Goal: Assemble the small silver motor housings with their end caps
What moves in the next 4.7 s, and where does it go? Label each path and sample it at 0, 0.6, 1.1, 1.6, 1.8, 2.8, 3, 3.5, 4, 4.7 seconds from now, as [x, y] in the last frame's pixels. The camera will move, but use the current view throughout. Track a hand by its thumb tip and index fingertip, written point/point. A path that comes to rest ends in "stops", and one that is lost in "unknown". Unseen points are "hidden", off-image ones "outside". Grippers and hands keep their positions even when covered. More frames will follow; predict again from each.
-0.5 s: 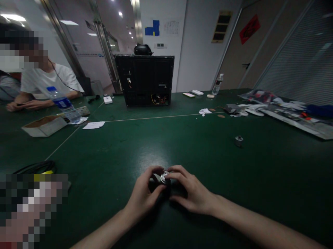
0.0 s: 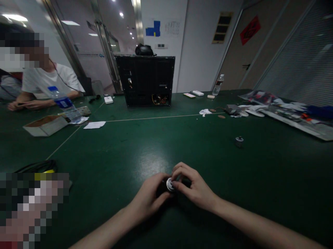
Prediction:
silver cylindrical motor housing: [170, 185] [165, 176] [165, 176] [170, 169] [199, 144] [260, 155] stops
left hand: [170, 194]/[174, 183] [164, 183]/[168, 172] [166, 188]/[166, 171] [167, 193]/[165, 168] [167, 193]/[164, 167] [168, 193]/[168, 171] [167, 193]/[168, 171] [167, 193]/[169, 173] [167, 193]/[169, 174] [167, 194]/[170, 176]
right hand: [173, 183]/[173, 184] [176, 174]/[174, 175] [175, 180]/[170, 171] [175, 173]/[170, 162] [198, 149]/[198, 140] [217, 145]/[218, 138] [184, 170]/[179, 162] [176, 184]/[173, 184] [175, 181]/[171, 180] [176, 180]/[173, 179]

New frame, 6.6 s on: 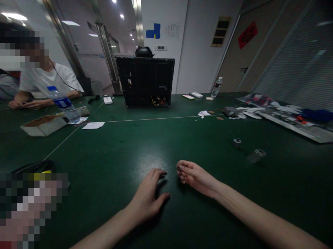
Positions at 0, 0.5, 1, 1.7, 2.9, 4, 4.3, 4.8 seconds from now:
right hand: [179, 167]/[179, 168] [179, 168]/[178, 167] [179, 171]/[177, 168] [247, 130]/[243, 127] [263, 150]/[260, 149] [246, 142]/[253, 137] [234, 145]/[236, 137] [234, 142]/[231, 139]

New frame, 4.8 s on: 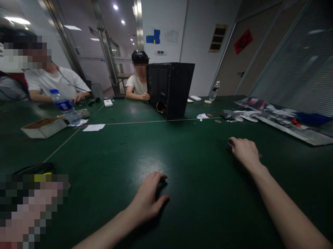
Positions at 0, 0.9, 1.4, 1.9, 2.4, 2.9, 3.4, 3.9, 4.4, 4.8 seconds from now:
small silver motor with end cap: [231, 144] [162, 182] [164, 179] stops
left hand: [166, 196]/[169, 181] [163, 195]/[165, 174] [165, 195]/[165, 171] [163, 190]/[165, 174] [165, 186]/[166, 172] [164, 188]/[164, 166] [164, 188]/[164, 166] [164, 188]/[165, 166] [164, 189]/[165, 169] [164, 189]/[165, 169]
right hand: [232, 145]/[229, 141] [165, 186]/[157, 180] [168, 179]/[164, 170] [166, 191]/[162, 167] [168, 188]/[162, 167] stops

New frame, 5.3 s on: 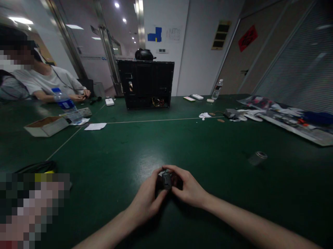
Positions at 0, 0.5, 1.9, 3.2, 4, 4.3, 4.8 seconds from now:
left hand: [165, 192]/[167, 171] [166, 183]/[167, 178] [167, 186]/[169, 183] [164, 179]/[166, 181] [165, 183]/[168, 177] stops
right hand: [173, 188]/[163, 169] [174, 190]/[159, 175] [170, 181]/[168, 180] [170, 196]/[163, 176] [170, 193]/[163, 175] stops

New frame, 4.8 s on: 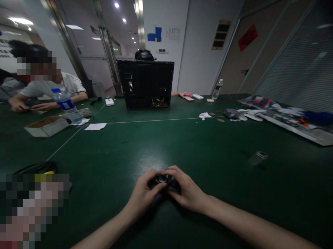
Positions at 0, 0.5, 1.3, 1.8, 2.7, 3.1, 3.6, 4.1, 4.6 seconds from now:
left hand: [164, 184]/[167, 179] [164, 183]/[168, 179] [165, 187]/[166, 181] [166, 191]/[169, 182] [164, 179]/[166, 177] [163, 179]/[163, 181] [162, 177]/[164, 180] stops
right hand: [171, 192]/[163, 176] [172, 190]/[161, 176] [171, 183]/[163, 180] [171, 183]/[166, 183] [171, 194]/[162, 175] [172, 196]/[160, 178] [170, 196]/[160, 176] [169, 200]/[161, 176] [167, 195]/[163, 176]

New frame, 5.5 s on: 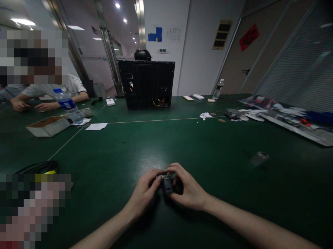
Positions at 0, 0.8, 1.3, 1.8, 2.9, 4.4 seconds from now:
left hand: [162, 177]/[168, 177] [164, 185]/[165, 179] [165, 187]/[167, 183] [166, 189]/[170, 182] [164, 181]/[171, 184] [165, 187]/[167, 182]
right hand: [170, 195]/[164, 174] [176, 188]/[164, 179] [172, 184]/[170, 183] [172, 183]/[168, 182] [171, 196]/[164, 174] [173, 180]/[168, 180]

